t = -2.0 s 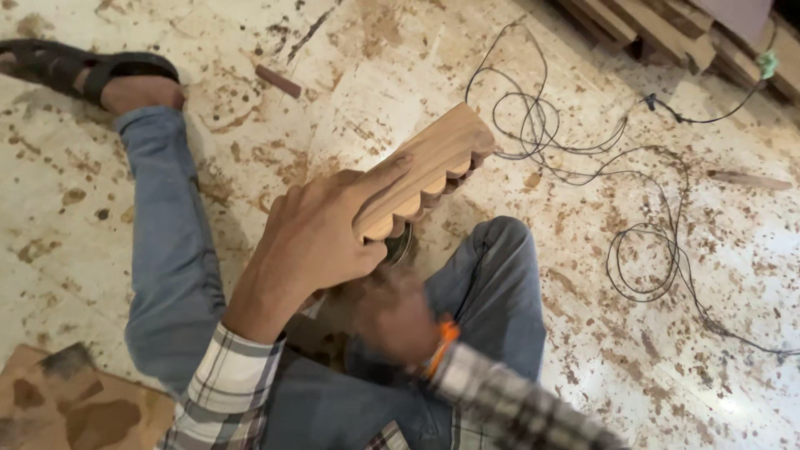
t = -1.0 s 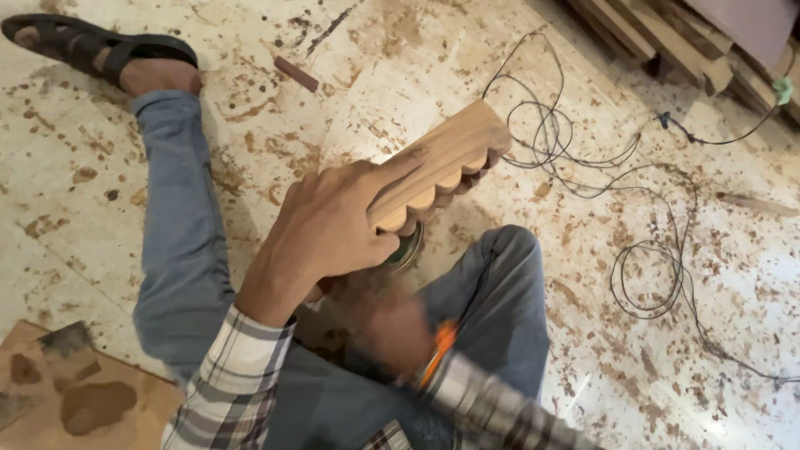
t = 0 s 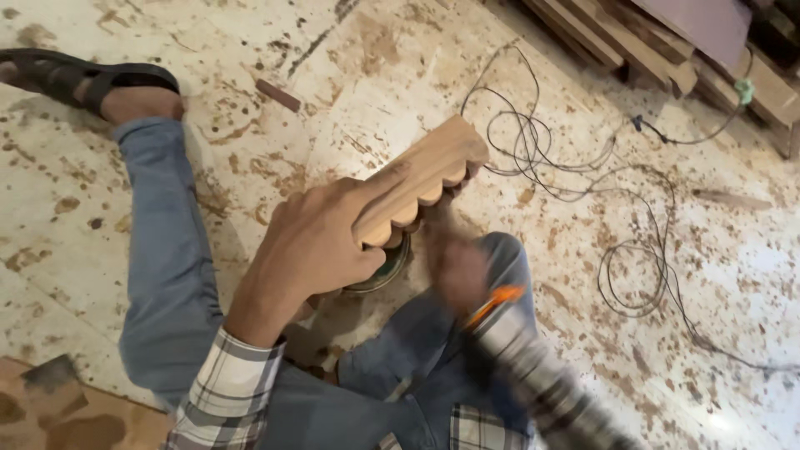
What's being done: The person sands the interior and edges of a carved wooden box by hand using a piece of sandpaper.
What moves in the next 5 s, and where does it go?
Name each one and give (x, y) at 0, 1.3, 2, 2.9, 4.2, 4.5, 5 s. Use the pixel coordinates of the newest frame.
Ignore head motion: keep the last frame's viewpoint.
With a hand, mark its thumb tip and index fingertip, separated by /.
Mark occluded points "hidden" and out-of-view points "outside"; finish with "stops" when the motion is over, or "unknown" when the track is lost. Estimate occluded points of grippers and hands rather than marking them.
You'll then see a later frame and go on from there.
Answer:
scalloped wooden box: (419, 186) (426, 181) (384, 147) (321, 149) (346, 132) (347, 131) (366, 122)
left hand: (375, 249)/(399, 165) (382, 243)/(405, 161) (363, 257)/(284, 175) (272, 126)/(177, 18) (381, 76)/(313, 2) (382, 79)/outside (403, 101)/outside
right hand: (406, 279)/(404, 265) (366, 336)/(364, 327) (481, 219)/(457, 197) (489, 216)/(468, 197) (415, 242)/(393, 222) (400, 261)/(373, 235) (390, 258)/(375, 237)

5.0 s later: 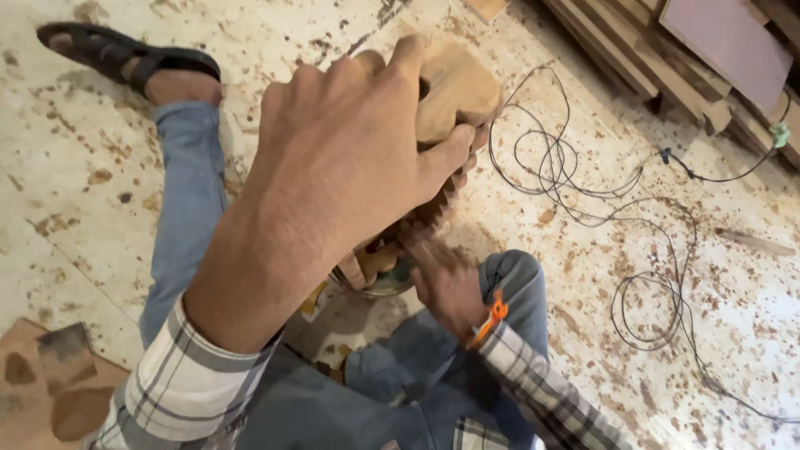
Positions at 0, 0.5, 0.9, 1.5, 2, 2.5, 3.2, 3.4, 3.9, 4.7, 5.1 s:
scalloped wooden box: (419, 150) (438, 143) (442, 148) (441, 151) (485, 179) (487, 186) (485, 186) (487, 180) (483, 179) (485, 179) (472, 169)
folded grey and yellow sandpaper: hidden hidden hidden hidden hidden hidden (469, 307) (452, 297) hidden hidden hidden
left hand: (459, 135)/(411, 39) (470, 142)/(417, 41) (468, 156)/(417, 54) (468, 154)/(419, 52) (498, 210)/(462, 98) (499, 222)/(466, 109) (493, 221)/(465, 115) (498, 217)/(467, 102) (500, 210)/(469, 103) (495, 213)/(463, 109) (490, 208)/(454, 108)
right hand: (406, 280)/(393, 258) (408, 295)/(396, 266) (405, 284)/(395, 267) (409, 296)/(397, 270) (440, 286)/(432, 265) (431, 291)/(429, 265) (478, 305)/(465, 289) (443, 305)/(443, 287) (442, 294)/(437, 282) (447, 294)/(438, 275) (445, 301)/(440, 283)

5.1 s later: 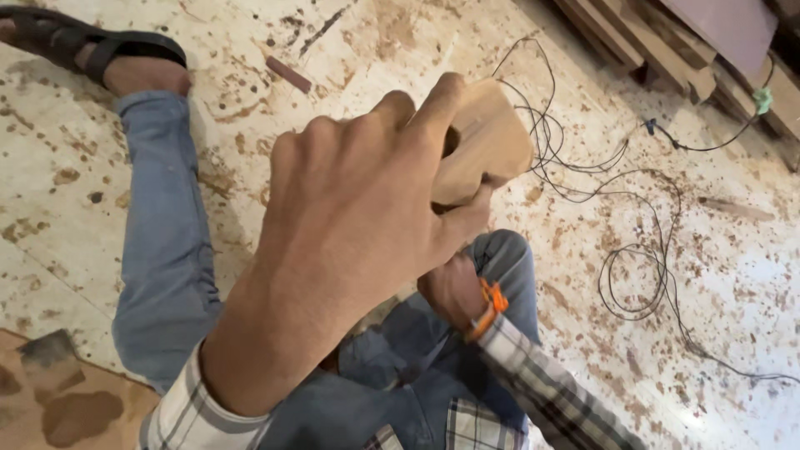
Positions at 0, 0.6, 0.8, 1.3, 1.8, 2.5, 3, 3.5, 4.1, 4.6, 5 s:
scalloped wooden box: (462, 156) (474, 159) (475, 160) (433, 167) (424, 164) (417, 194) (426, 190) (434, 185) (447, 200) (460, 192) (464, 185)
left hand: (482, 197)/(442, 90) (490, 199)/(457, 83) (487, 198)/(451, 84) (476, 167)/(436, 73) (468, 151)/(435, 52) (456, 150)/(437, 59) (467, 158)/(449, 57) (469, 162)/(447, 51) (492, 178)/(464, 77) (488, 195)/(472, 90) (481, 184)/(457, 84)
right hand: (436, 286)/(430, 268) (409, 294)/(407, 286) (405, 289)/(404, 280) (428, 269)/(415, 248) (427, 266)/(418, 246) (426, 277)/(416, 260) (420, 296)/(397, 272) (417, 293)/(401, 273) (462, 306)/(457, 274) (398, 287)/(398, 260) (385, 301)/(377, 258)

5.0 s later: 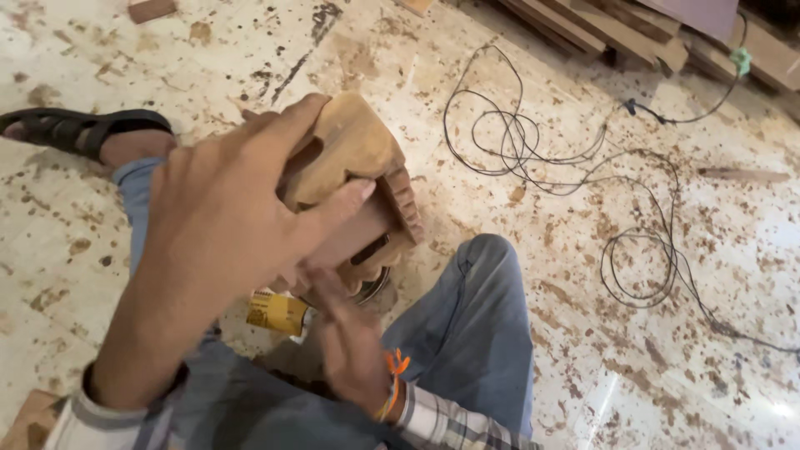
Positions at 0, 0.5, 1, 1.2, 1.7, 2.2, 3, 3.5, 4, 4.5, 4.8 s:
scalloped wooden box: (344, 194) (332, 198) (322, 208) (331, 198) (330, 187) (324, 192) (303, 204) (302, 206) (305, 208) (308, 207) (317, 200)
folded grey and yellow sandpaper: hidden hidden (373, 281) (360, 267) (360, 270) (361, 265) (363, 258) (368, 274) (367, 276) (366, 272) (370, 258)
left hand: (358, 189)/(309, 92) (348, 196)/(304, 96) (345, 180)/(300, 87) (355, 188)/(307, 99) (368, 201)/(306, 87) (363, 184)/(315, 89) (344, 167)/(290, 78) (334, 152)/(275, 62) (342, 156)/(285, 69) (344, 161)/(287, 65) (351, 167)/(291, 88)
right hand: (325, 320)/(305, 278) (356, 321)/(335, 264) (362, 285)/(374, 270) (336, 277)/(358, 261) (340, 262)/(357, 255) (350, 265)/(364, 260) (349, 272)/(353, 257) (356, 281)/(362, 269) (362, 272)/(370, 260) (356, 270)/(364, 256) (354, 266)/(359, 248)

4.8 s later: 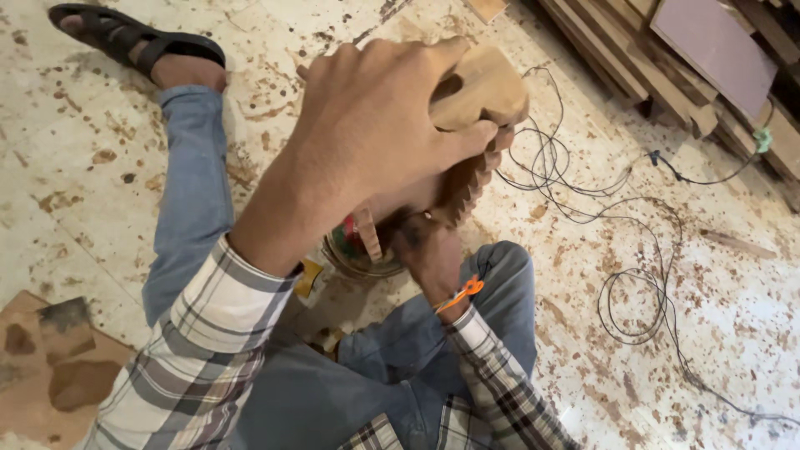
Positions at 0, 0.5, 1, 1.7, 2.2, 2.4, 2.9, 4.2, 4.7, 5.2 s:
scalloped wooden box: (438, 150) (446, 146) (446, 145) (450, 131) (422, 146) (427, 149) (431, 150) (437, 150) (436, 148) (270, 167)
folded grey and yellow sandpaper: (408, 234) (405, 237) (411, 244) (440, 231) (428, 290) (406, 286) (441, 266) (394, 243) (390, 244) (419, 254)
left hand: (482, 128)/(450, 55) (490, 140)/(460, 58) (494, 144)/(468, 50) (489, 131)/(460, 40) (464, 123)/(438, 31) (461, 132)/(435, 37) (467, 131)/(447, 37) (476, 133)/(456, 44) (479, 127)/(459, 35) (156, 112)/(156, 90)
right hand: (391, 237)/(399, 223) (389, 236)/(391, 228) (395, 241)/(410, 238) (426, 225)/(434, 235) (417, 285)/(424, 278) (405, 293)/(401, 278) (424, 262)/(429, 249) (389, 250)/(396, 231) (386, 249)/(392, 232) (412, 240)/(404, 216)

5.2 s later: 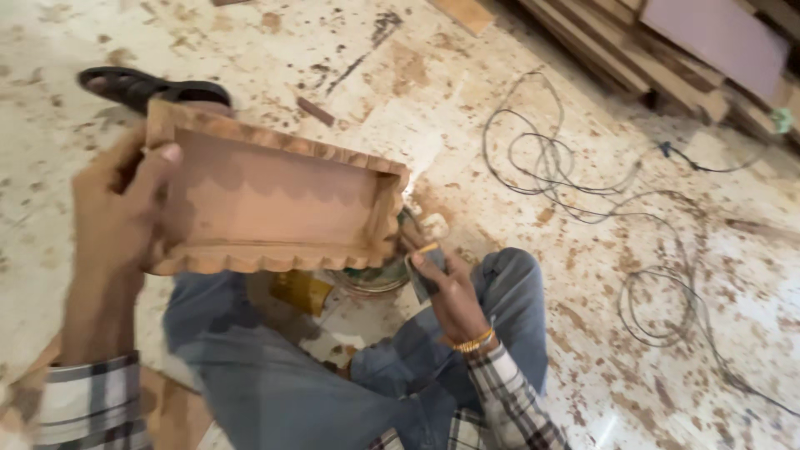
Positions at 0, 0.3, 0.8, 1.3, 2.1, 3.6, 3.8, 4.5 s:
scalloped wooden box: (275, 194) (264, 215) (341, 243) (378, 252) (401, 243) (405, 188) (385, 170) (386, 206)
folded grey and yellow sandpaper: (426, 270) (412, 239) (534, 301) (518, 238) (531, 224) (551, 125) (477, 141) (464, 266)
left hand: (170, 153)/(173, 133) (128, 196)/(145, 179) (196, 262)/(225, 240) (312, 283)/(273, 253) (329, 317)/(292, 257) (364, 294)/(325, 253) (387, 271)/(354, 243) (365, 281)/(281, 224)
right hand: (418, 257)/(412, 233) (402, 226)/(392, 209) (525, 303)/(529, 300) (520, 221)/(517, 218) (532, 210)/(526, 204) (536, 141)/(540, 134) (451, 176)/(446, 152) (429, 316)/(423, 287)

